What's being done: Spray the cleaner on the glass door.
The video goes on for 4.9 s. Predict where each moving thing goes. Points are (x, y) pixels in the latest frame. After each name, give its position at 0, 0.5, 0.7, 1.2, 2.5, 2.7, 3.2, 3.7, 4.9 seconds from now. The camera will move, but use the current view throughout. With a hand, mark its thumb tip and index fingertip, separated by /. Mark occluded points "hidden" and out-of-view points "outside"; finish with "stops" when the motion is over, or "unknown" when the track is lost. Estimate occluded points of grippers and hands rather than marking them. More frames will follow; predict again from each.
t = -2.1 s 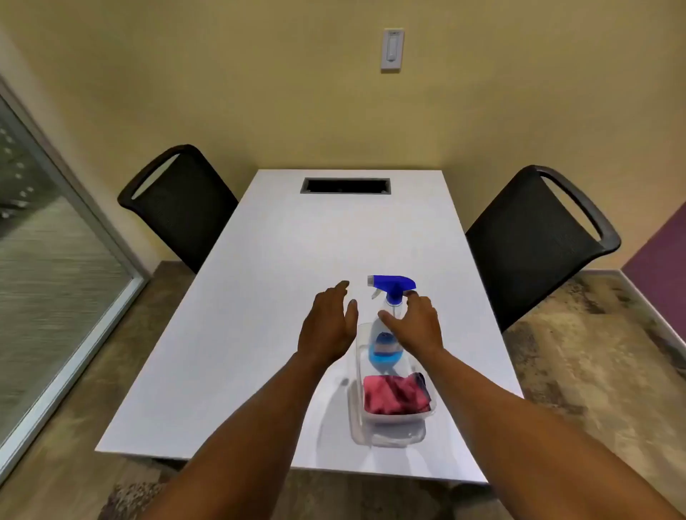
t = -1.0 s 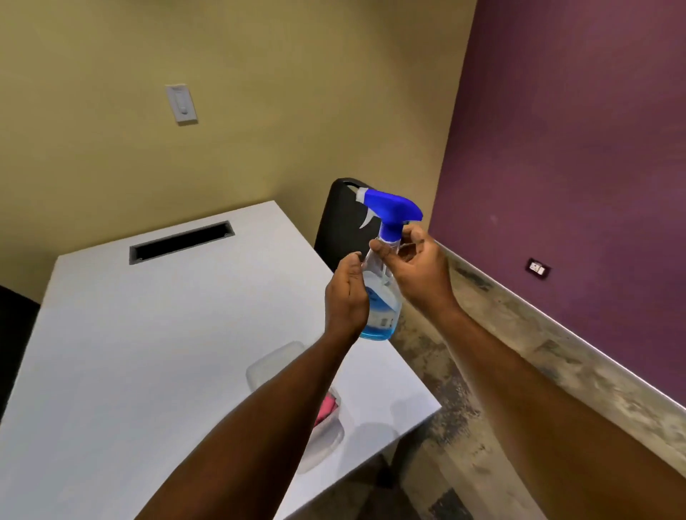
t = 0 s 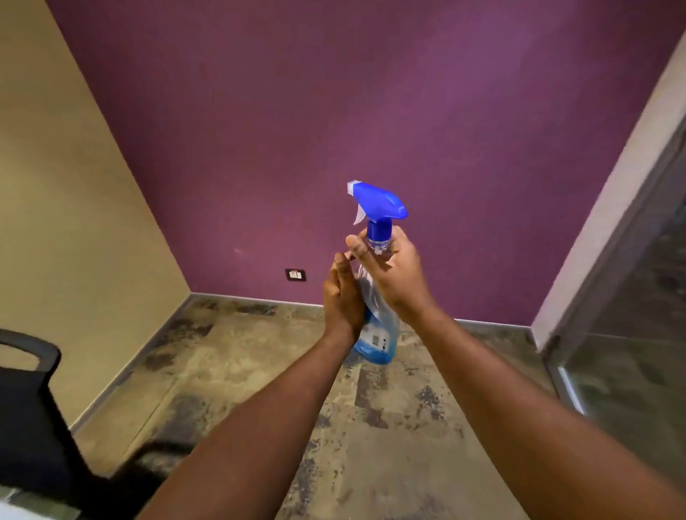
spray bottle with blue trigger head: (376, 283) (465, 232) (509, 228) (674, 219) outside outside outside outside outside
left hand: (338, 252)/(363, 256) (450, 195)/(470, 203) (500, 191)/(520, 201) (665, 171)/outside outside outside outside outside outside
right hand: (348, 237)/(359, 233) (457, 185)/(471, 172) (504, 176)/(515, 169) outside outside outside outside outside outside

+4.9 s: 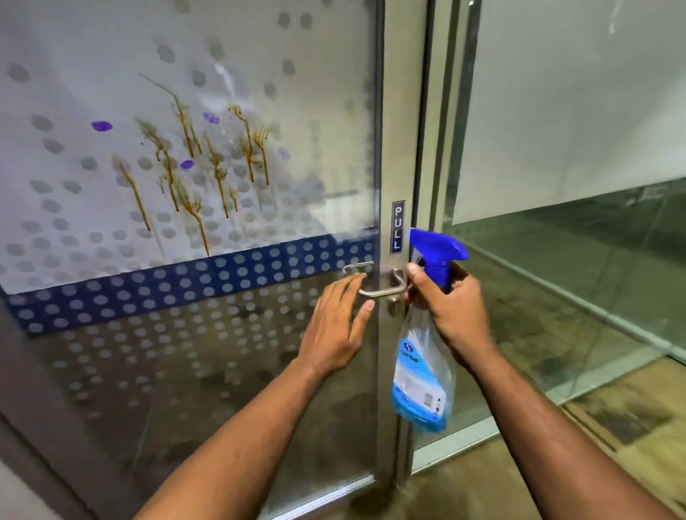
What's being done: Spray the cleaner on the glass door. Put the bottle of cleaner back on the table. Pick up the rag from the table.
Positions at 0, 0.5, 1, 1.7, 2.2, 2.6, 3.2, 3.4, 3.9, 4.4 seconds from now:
spray bottle with blue trigger head: (428, 338) (634, 369) outside outside hidden hidden hidden hidden hidden hidden
left hand: (369, 301)/(361, 274) (608, 338)/(619, 360) outside outside unknown
right hand: (411, 266)/(411, 272) (661, 308)/(635, 305) outside outside unknown

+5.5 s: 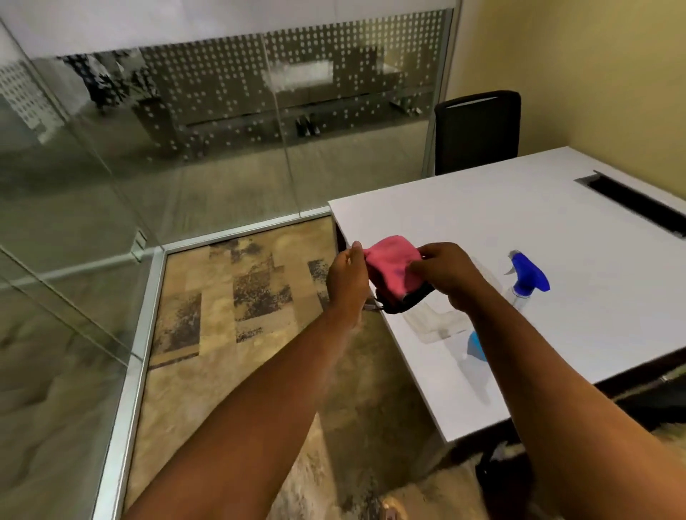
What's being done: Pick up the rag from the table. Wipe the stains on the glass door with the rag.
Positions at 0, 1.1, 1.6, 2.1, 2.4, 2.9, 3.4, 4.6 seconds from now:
pink rag with gray trim: (396, 272) outside hidden hidden hidden hidden hidden hidden
left hand: (355, 244)/(365, 256) outside unknown
right hand: (413, 268)/(406, 266) outside unknown

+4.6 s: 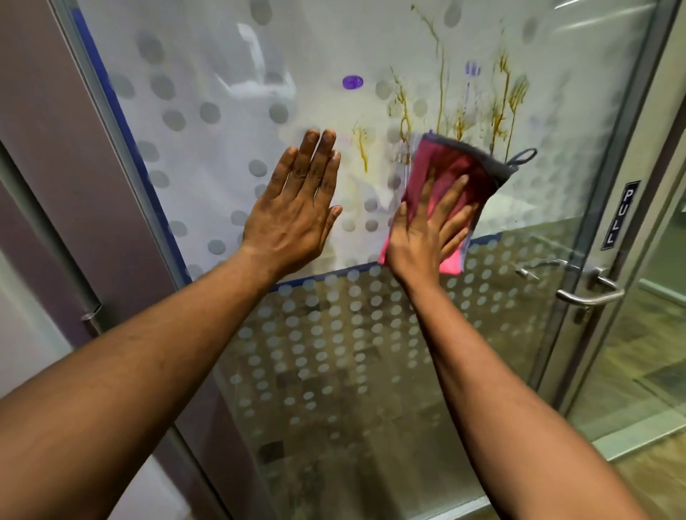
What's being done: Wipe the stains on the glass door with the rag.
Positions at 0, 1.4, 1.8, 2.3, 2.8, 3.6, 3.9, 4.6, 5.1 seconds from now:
pink rag with gray trim: (446, 201) (387, 140) (441, 62) (369, 179) (410, 117) (420, 160) (374, 109) (536, 56) (500, 139)
left hand: (341, 199)/(334, 141) (343, 187)/(324, 129) (327, 148)/(301, 84) (327, 152)/(278, 70) (303, 149)/(268, 71) (304, 149)/(270, 70) (304, 148)/(269, 68) (379, 98)/(344, 5) (380, 96)/(346, 5)
right hand: (400, 203)/(431, 175) (353, 181)/(358, 126) (382, 80)/(411, 26) (337, 215)/(341, 164) (361, 128)/(388, 81) (371, 166)/(400, 125) (331, 134)/(344, 76) (492, 57)/(536, 14) (462, 137)/(504, 102)

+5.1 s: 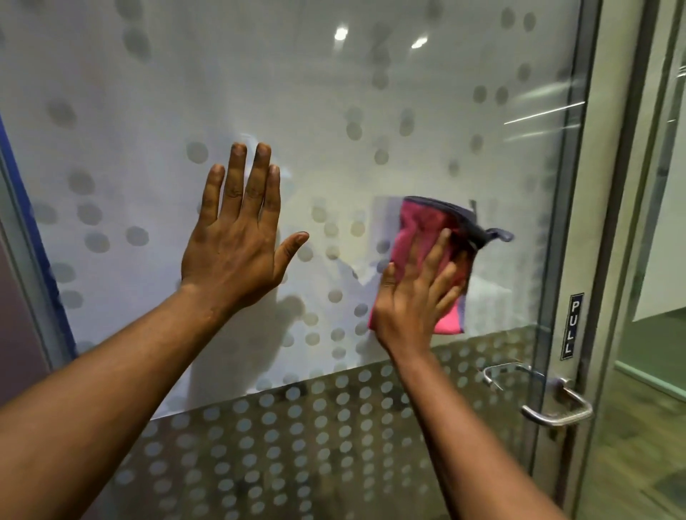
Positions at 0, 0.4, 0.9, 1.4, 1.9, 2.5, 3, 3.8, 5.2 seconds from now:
pink rag with gray trim: (431, 264) (371, 185) (516, 225) (422, 336) (424, 306) (299, 403) (440, 354) (504, 220) (449, 167)
left hand: (306, 227)/(272, 154) (304, 227)/(271, 155) (306, 231)/(272, 157) (306, 231)/(269, 155) (309, 327)/(295, 253) (295, 339)/(296, 276) (296, 341)/(295, 274) (296, 331)/(292, 269) (297, 333)/(292, 270)
right hand: (396, 260)/(432, 231) (326, 198)/(344, 153) (486, 213)/(525, 206) (394, 327)/(422, 309) (389, 297)/(429, 276) (252, 407)/(281, 375) (417, 340)/(456, 339) (481, 203)/(522, 202) (409, 155)/(444, 136)

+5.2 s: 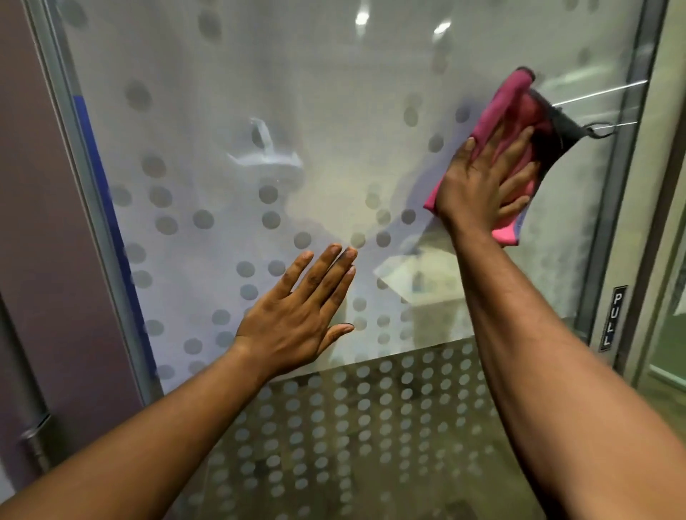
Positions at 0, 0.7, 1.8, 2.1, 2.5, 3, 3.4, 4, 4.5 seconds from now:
pink rag with gray trim: (507, 154) (485, 161) (439, 312) (408, 234) (511, 262) (395, 295) (345, 361) (437, 334) (406, 402)
left hand: (353, 318)/(349, 256) (350, 314)/(350, 256) (352, 312)/(353, 253) (342, 314)/(344, 258) (353, 316)/(354, 257) (338, 320)/(340, 265) (304, 378)/(302, 317) (309, 386)/(304, 328) (309, 385)/(304, 326)
right hand: (467, 142)/(502, 123) (444, 169)/(467, 127) (408, 305)/(435, 278) (373, 233)/(392, 192) (487, 254)/(518, 241) (367, 289)/(407, 266) (314, 362)/(345, 327) (409, 323)/(444, 309) (372, 396)/(416, 373)

